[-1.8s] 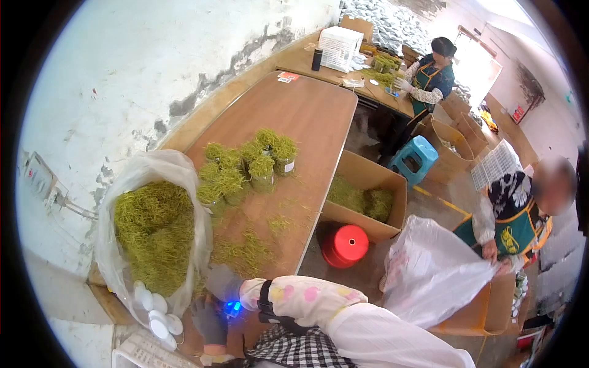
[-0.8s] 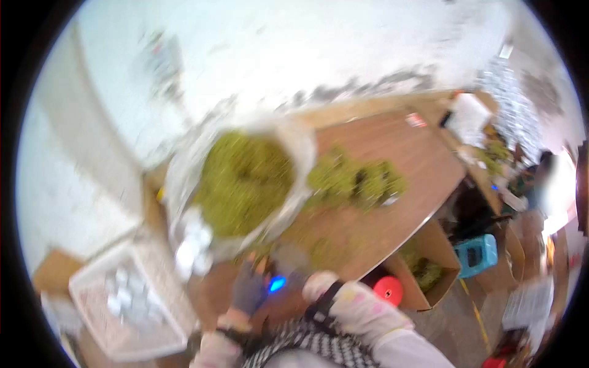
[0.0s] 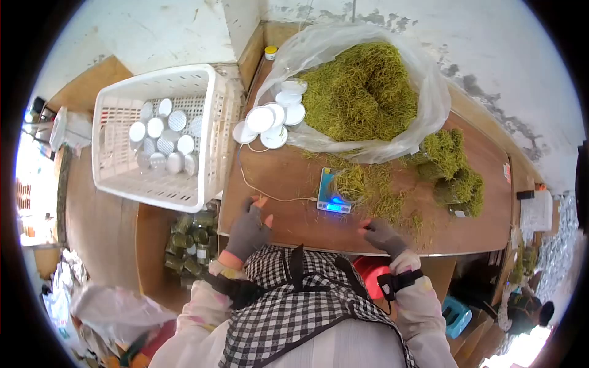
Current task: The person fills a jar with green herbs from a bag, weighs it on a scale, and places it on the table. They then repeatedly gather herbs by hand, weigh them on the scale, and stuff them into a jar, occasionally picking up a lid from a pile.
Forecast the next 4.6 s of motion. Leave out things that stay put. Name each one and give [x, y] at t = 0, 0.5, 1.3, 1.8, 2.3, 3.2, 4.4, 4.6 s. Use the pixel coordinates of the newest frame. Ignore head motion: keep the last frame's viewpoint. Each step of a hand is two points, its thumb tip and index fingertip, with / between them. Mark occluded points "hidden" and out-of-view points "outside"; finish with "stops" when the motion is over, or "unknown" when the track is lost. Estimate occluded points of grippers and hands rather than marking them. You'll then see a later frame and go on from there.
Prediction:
round silver lid: [244, 132] [244, 132] [244, 132] [244, 132] [244, 132] [265, 143] [385, 189] [376, 175]
left hand: [269, 216]/[263, 196] [282, 239]/[270, 224] [351, 196]/[345, 176] [346, 194]/[343, 185] [344, 193]/[342, 183] [267, 147]/[259, 139] [340, 208]/[318, 178] [352, 203]/[334, 169]
right hand: [360, 232]/[361, 226] [379, 209]/[381, 200] [364, 200]/[371, 179] [364, 187]/[370, 166] [356, 190]/[355, 173] [400, 214]/[403, 204] [385, 178]/[381, 179] [371, 177]/[372, 165]

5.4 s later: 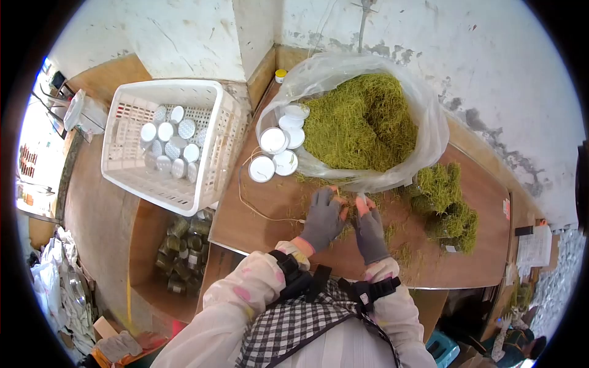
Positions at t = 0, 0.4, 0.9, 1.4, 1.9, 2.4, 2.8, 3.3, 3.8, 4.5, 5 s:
clear jar of herbs: [345, 208] [337, 208] [331, 211] [325, 210] [304, 212] [309, 207] [314, 211] [330, 213] [329, 215] [298, 217] [183, 245]
round silver lid: [362, 202] [356, 202] [346, 200] [333, 205] [329, 207] [348, 199] [362, 211] [372, 202] [360, 214] [329, 213] hidden
left hand: [346, 210]/[342, 198] [340, 222]/[329, 190] [327, 223]/[322, 200] [318, 218]/[319, 211] [284, 195]/[289, 193] [284, 189]/[296, 180] [295, 197]/[307, 184] [332, 244]/[328, 199] [329, 235]/[324, 192] [269, 199]/[288, 200] [174, 260]/[173, 260]
right hand: [364, 198]/[360, 194] [347, 201]/[358, 190] [332, 203]/[349, 182] [323, 208]/[343, 182] [312, 216]/[328, 181] [349, 211]/[348, 166] [354, 210]/[353, 170] [387, 168]/[343, 163] [358, 183]/[336, 177] [340, 223]/[335, 207] [404, 238]/[410, 233]

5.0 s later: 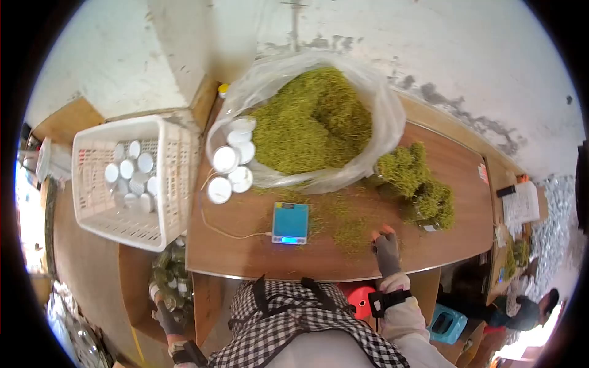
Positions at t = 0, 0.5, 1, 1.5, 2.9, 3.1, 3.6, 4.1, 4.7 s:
clear jar of herbs: [424, 206] [428, 197] [343, 223] [294, 212] [294, 212] [294, 212] [294, 212] [294, 212] [302, 215]
handful of green herbs: hidden hidden hidden hidden hidden hidden [331, 158] [328, 163] [300, 208]
left hand: [158, 295]/[159, 294] [211, 272]/[194, 263] [216, 268]/[200, 257] [213, 273]/[199, 262] [223, 263]/[213, 253] [219, 265]/[209, 255] [206, 276]/[197, 267] [279, 232]/[265, 191] [292, 232]/[290, 201]
right hand: [375, 230]/[381, 223] [415, 199]/[444, 204] [334, 233]/[364, 197] [293, 235]/[320, 193] [340, 225]/[350, 209] [337, 179]/[345, 163] [325, 160]/[338, 153] [330, 166]/[337, 163] [303, 224]/[307, 208]

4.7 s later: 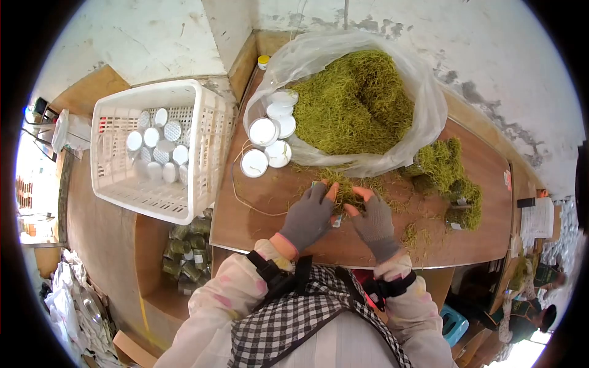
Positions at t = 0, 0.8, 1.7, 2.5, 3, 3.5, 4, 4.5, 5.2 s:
round silver lid: [254, 163] [254, 163] [254, 163] [254, 163] [254, 163] [254, 163] [255, 159] [334, 248] [358, 182]
left hand: [333, 215]/[336, 182] [336, 217]/[336, 181] [267, 236]/[259, 220] [261, 240]/[254, 224] [262, 240]/[253, 226] [263, 187]/[253, 163] [259, 170]/[257, 161] [343, 225]/[338, 215] [333, 207]/[328, 174]
right hand: [345, 207]/[352, 191] [354, 206]/[355, 197] [327, 234]/[325, 222] [371, 221]/[381, 197] [375, 205]/[380, 198] [379, 209]/[387, 197] [381, 260]/[385, 255] [332, 244]/[348, 206] [349, 181]/[355, 167]

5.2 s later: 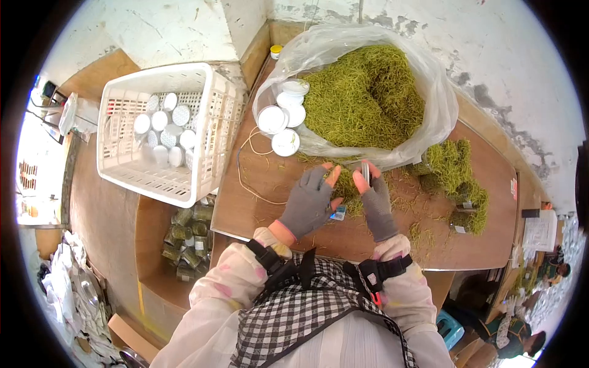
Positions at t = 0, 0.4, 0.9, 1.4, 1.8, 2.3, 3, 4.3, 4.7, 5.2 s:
clear jar of herbs: [345, 189] [335, 188] [344, 187] [328, 185] [322, 187] [316, 188] [331, 194] [372, 216] [393, 235] [375, 231]
round silver lid: [365, 175] [345, 189] [370, 172] [343, 179] [343, 178] [321, 190] [367, 187] [409, 214] [434, 235] [430, 226]
left hand: [338, 197]/[335, 163] [336, 196]/[338, 170] [335, 192]/[339, 174] [326, 202]/[312, 171] [324, 193]/[320, 188] [302, 200]/[304, 200] [311, 172]/[323, 162] [374, 229]/[365, 176] [374, 254]/[393, 213] [344, 230]/[373, 191]
right hand: [356, 172]/[363, 159] [326, 197]/[352, 163] [361, 168]/[365, 158] [328, 183]/[348, 158] [329, 180]/[343, 155] [312, 195]/[326, 161] [340, 202]/[372, 160] [419, 204]/[414, 174] [457, 207]/[436, 205] [425, 259]/[457, 223]

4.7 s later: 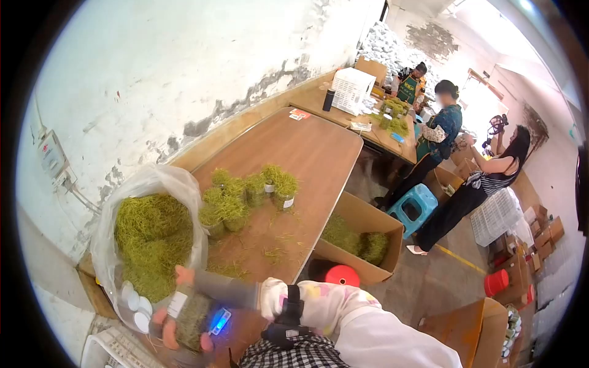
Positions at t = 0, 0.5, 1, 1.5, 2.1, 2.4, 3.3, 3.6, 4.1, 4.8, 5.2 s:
clear jar of herbs: [189, 317] [187, 324] [182, 314] [180, 329] [172, 315] [172, 316] [180, 323] [175, 326] [182, 325] [181, 312] [184, 326]
round silver lid: [196, 292] [194, 289] [192, 287] [184, 313] [183, 293] [182, 298] [200, 312] [179, 309] [189, 303] [195, 292] [192, 304]
left hand: [199, 333]/[165, 317] [203, 332]/[165, 314] [180, 329]/[156, 310] [162, 325]/[155, 304] [166, 324]/[149, 307] [154, 314]/[154, 302] [167, 319]/[160, 306] [190, 332]/[144, 314] [187, 327]/[160, 312] [155, 315]/[161, 301] [162, 326]/[164, 312]
right hand: [180, 270]/[174, 285] [193, 314]/[167, 291] [185, 289]/[181, 275] [195, 334]/[163, 301] [177, 281]/[168, 278] [180, 306]/[163, 274] [192, 285]/[198, 296] [201, 295]/[202, 299] [189, 313]/[170, 280] [188, 307]/[185, 278] [218, 307]/[201, 293]

